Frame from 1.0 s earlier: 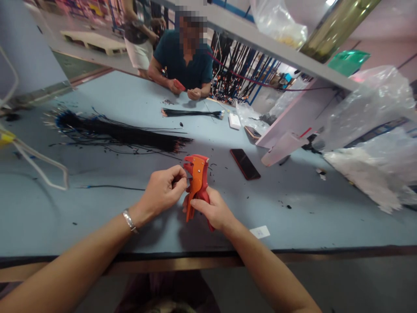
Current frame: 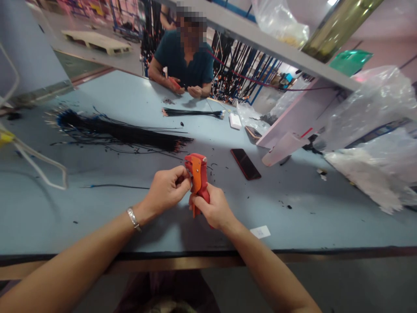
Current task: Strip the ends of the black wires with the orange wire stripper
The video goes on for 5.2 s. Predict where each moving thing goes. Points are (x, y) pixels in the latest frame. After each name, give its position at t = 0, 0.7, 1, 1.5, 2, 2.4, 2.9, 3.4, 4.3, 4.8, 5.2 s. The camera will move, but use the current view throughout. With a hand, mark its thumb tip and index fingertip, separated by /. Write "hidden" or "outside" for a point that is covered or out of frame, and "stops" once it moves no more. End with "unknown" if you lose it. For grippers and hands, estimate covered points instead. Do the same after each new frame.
orange wire stripper: (198, 181) (196, 181) (196, 181) (199, 181) (202, 182) (202, 182) (203, 183) (216, 173) (219, 176) (203, 192) (202, 195)
single black wire: (141, 188) (140, 188) (136, 187) (134, 189) (142, 184) (148, 182) (149, 182) (140, 180) (133, 173) (125, 174) (124, 174)
left hand: (187, 180)/(185, 187) (188, 178)/(184, 185) (188, 178)/(184, 185) (187, 177)/(186, 181) (189, 179)/(189, 184) (188, 181)/(189, 186) (188, 181)/(190, 186) (181, 173)/(182, 177) (171, 168)/(172, 162) (165, 165)/(167, 162) (166, 165)/(168, 162)
right hand: (194, 197)/(193, 198) (191, 194)/(193, 198) (189, 193)/(194, 198) (191, 191)/(198, 196) (195, 192)/(197, 195) (195, 193)/(195, 196) (194, 191)/(198, 196) (213, 182)/(207, 180) (220, 183)/(211, 183) (201, 195)/(197, 199) (202, 206)/(196, 208)

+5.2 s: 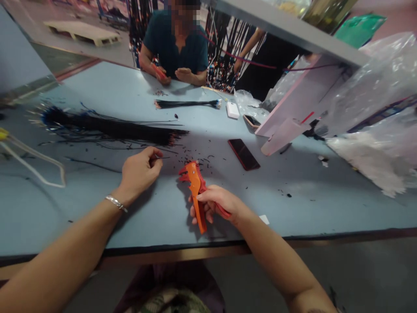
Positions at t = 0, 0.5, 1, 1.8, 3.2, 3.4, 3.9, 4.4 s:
orange wire stripper: (197, 189) (205, 176) (196, 185) (193, 179) (195, 179) (196, 178) (193, 180) (192, 180)
single black wire: (116, 171) (117, 173) (121, 173) (121, 170) (126, 171) (121, 171) (126, 169) (125, 169)
left hand: (159, 160)/(162, 157) (161, 163)/(164, 159) (166, 163)/(167, 164) (166, 159)/(167, 159) (174, 164)/(174, 166) (169, 160)/(168, 164) (172, 162)/(174, 165) (170, 161)/(172, 163)
right hand: (197, 200)/(192, 202) (204, 184)/(199, 187) (200, 192)/(195, 196) (195, 195)/(182, 189) (194, 198)/(183, 189) (196, 194)/(183, 186) (194, 198)/(181, 192) (192, 200)/(181, 193)

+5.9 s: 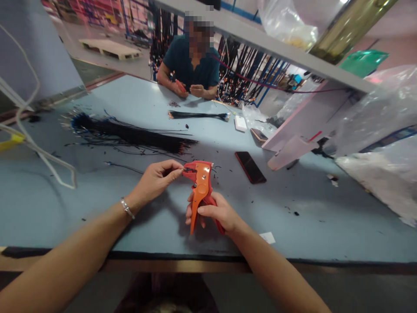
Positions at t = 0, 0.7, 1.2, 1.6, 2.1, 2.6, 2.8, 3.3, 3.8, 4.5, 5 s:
right hand: (197, 211)/(190, 202) (196, 211)/(192, 210) (197, 213)/(192, 207) (203, 212)/(193, 202) (199, 215)/(190, 204) (200, 213)/(191, 204) (200, 212)/(192, 203) (201, 212)/(192, 206) stops

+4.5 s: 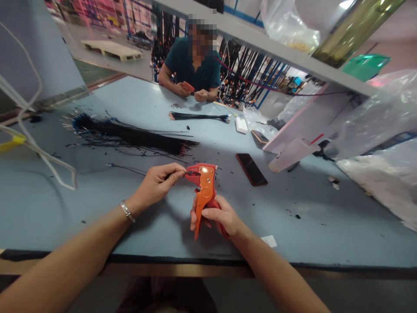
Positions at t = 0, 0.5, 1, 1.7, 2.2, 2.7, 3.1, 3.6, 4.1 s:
right hand: (200, 212)/(194, 208) (197, 211)/(196, 208) (198, 210)/(198, 210) (200, 203)/(200, 205) (198, 207)/(198, 208) (197, 206)/(198, 210) stops

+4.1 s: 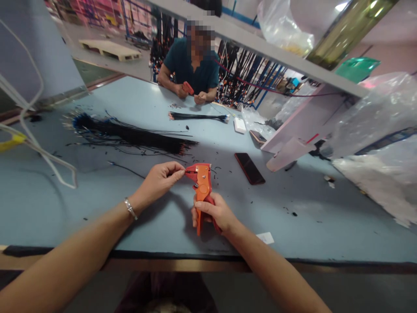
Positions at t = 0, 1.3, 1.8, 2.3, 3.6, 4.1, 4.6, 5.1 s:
orange wire stripper: (203, 189) (203, 190) (205, 187) (210, 182) (201, 187) (200, 187) (205, 184) (200, 187)
right hand: (193, 204)/(196, 205) (191, 200)/(196, 210) (197, 197)/(199, 205) (202, 198)/(199, 194) (193, 205)/(193, 201) (192, 207)/(192, 202) (195, 202)/(196, 196) (193, 207)/(193, 202)

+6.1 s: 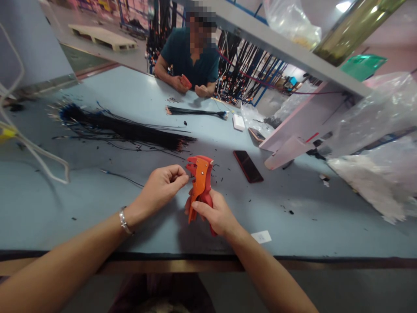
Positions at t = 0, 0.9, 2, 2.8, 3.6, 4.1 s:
orange wire stripper: (201, 183) (199, 183) (220, 174) (204, 187) stops
single black wire: (143, 186) (145, 188) (135, 179) (134, 176) (140, 176) (141, 174)
left hand: (190, 177)/(184, 185) (192, 180)/(187, 187) (183, 167)/(182, 171) stops
right hand: (191, 203)/(192, 197) (189, 197)/(192, 201) (217, 184)/(210, 182) (205, 203)/(195, 200) (199, 210)/(192, 203) (198, 212)/(193, 204)

